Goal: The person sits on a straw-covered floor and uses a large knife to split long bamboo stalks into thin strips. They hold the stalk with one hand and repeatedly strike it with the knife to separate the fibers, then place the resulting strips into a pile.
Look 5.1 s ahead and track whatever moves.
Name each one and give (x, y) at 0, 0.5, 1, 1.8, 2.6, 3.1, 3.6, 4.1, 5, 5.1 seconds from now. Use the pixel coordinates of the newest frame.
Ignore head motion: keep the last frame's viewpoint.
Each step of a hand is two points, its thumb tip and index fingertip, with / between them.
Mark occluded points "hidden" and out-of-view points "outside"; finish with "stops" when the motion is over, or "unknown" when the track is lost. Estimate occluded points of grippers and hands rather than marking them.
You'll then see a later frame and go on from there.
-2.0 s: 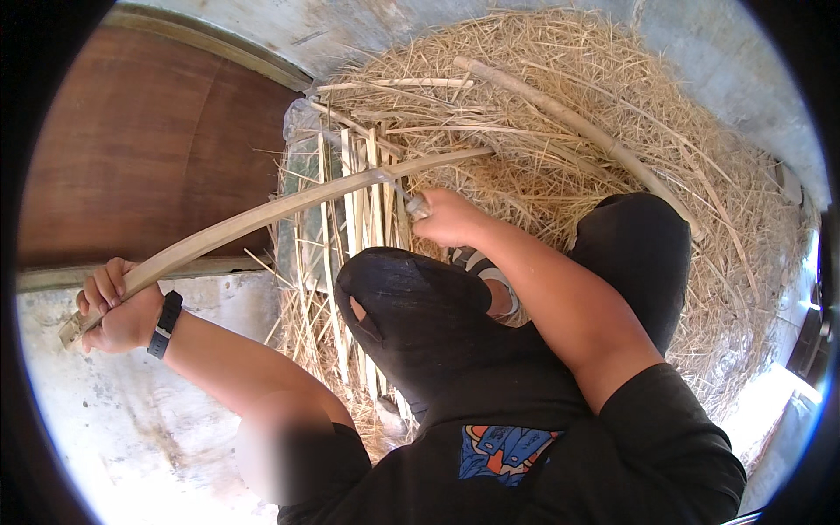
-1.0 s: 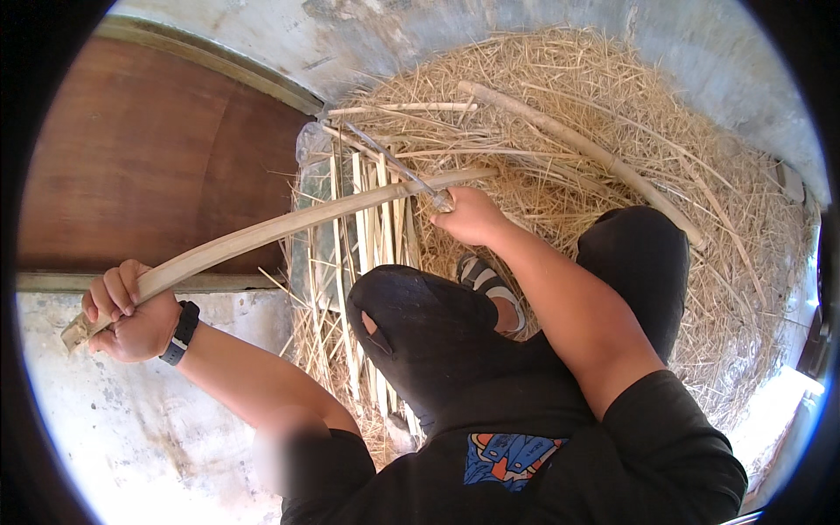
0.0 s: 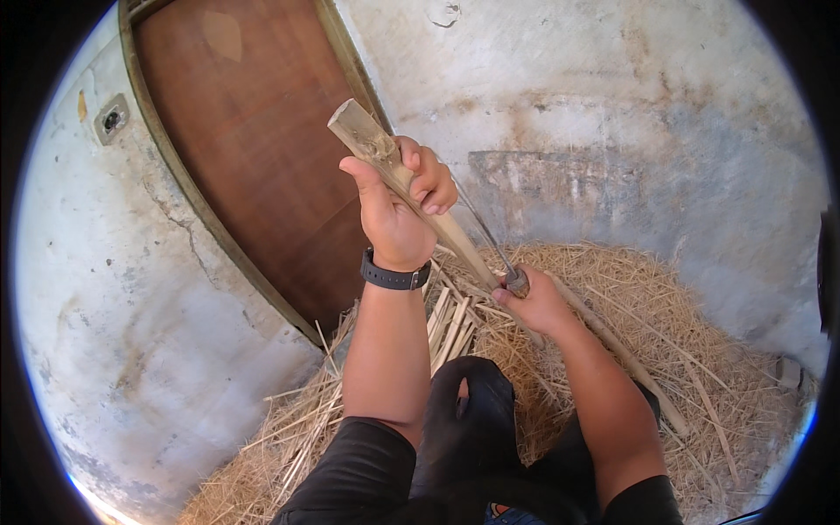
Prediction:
long bamboo strip: (457, 240) (532, 197) (563, 225) (512, 277) (491, 348) (502, 350) (510, 355) stops
large knife: (482, 226) (556, 161) (646, 151) (585, 251) (494, 357) (526, 316) (536, 301) (532, 307) (573, 273) (540, 295)
left hand: (334, 162)/(412, 162) (370, 247)/(412, 231) (433, 347)/(419, 331) (388, 442)/(377, 452) (394, 486)/(382, 493) (383, 477)/(376, 495) (391, 481)/(377, 488) (391, 479)/(378, 488) (394, 479)/(379, 478) (394, 481)/(379, 480)
right hand: (497, 294)/(508, 282) (534, 235)/(551, 237) (595, 170)/(598, 173) (590, 300)/(603, 293) (565, 354)/(559, 351) (567, 343)/(566, 334) (574, 339)/(577, 331) (572, 344)/(578, 340) (593, 321)/(600, 314) (578, 336)/(584, 325)

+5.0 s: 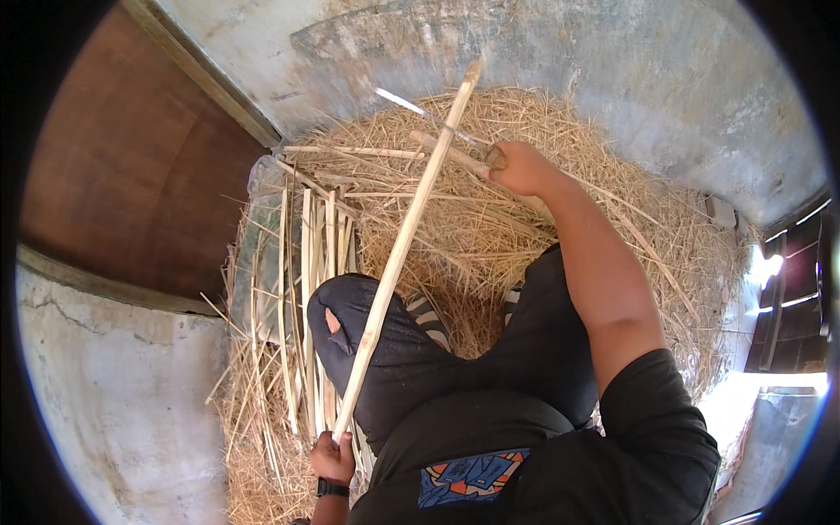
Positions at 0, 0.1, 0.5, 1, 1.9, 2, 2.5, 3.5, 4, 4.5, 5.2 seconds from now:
long bamboo strip: (404, 239) (404, 237) (405, 248) (403, 239) (404, 238) (409, 239) (411, 237) (417, 248) (411, 259) (410, 253) (418, 249)
large knife: (444, 126) (407, 164) (460, 117) (448, 130) (441, 151) (422, 204) (415, 201) (468, 131) (462, 140) (433, 161) (447, 170)
left hand: (349, 434)/(336, 439) (350, 436)/(337, 440) (347, 436)/(333, 440) (347, 435)/(334, 435) (329, 433)/(330, 447) (332, 433)/(331, 445) (328, 430)/(332, 445) (338, 430)/(328, 442) (342, 433)/(325, 429) stops
right hand: (487, 178)/(492, 167) (473, 200)/(476, 185) (502, 160)/(506, 157) (501, 166)/(498, 157) (503, 186)/(498, 178) (499, 199)/(493, 191) (478, 221)/(478, 202) (502, 196)/(508, 185) (503, 197)/(506, 183) (491, 202)/(494, 186) (479, 203)/(477, 186)

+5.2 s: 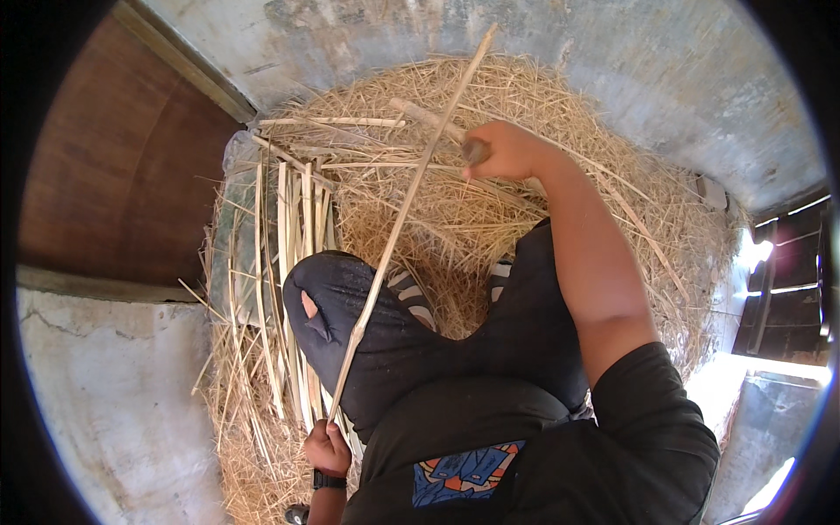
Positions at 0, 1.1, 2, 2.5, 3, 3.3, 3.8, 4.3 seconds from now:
long bamboo strip: (402, 220) (403, 218) (394, 218) (390, 209) (385, 214) (387, 211) (396, 207) (401, 213)
large knife: (433, 135) (479, 56) (477, 63) (476, 69) (442, 88) (435, 87) (439, 94) (522, 63)
left hand: (332, 423)/(334, 432) (331, 416)/(338, 429) (328, 415)/(340, 436) (325, 413)/(338, 436) (314, 408)/(333, 439) (316, 408)/(332, 436) stops
right hand: (468, 171)/(466, 153) (499, 122)/(508, 114) (505, 122)/(504, 112) (511, 121)/(512, 115) (507, 120)/(505, 111) (505, 121)/(502, 112) (508, 120)/(509, 110) (537, 108)/(537, 104)

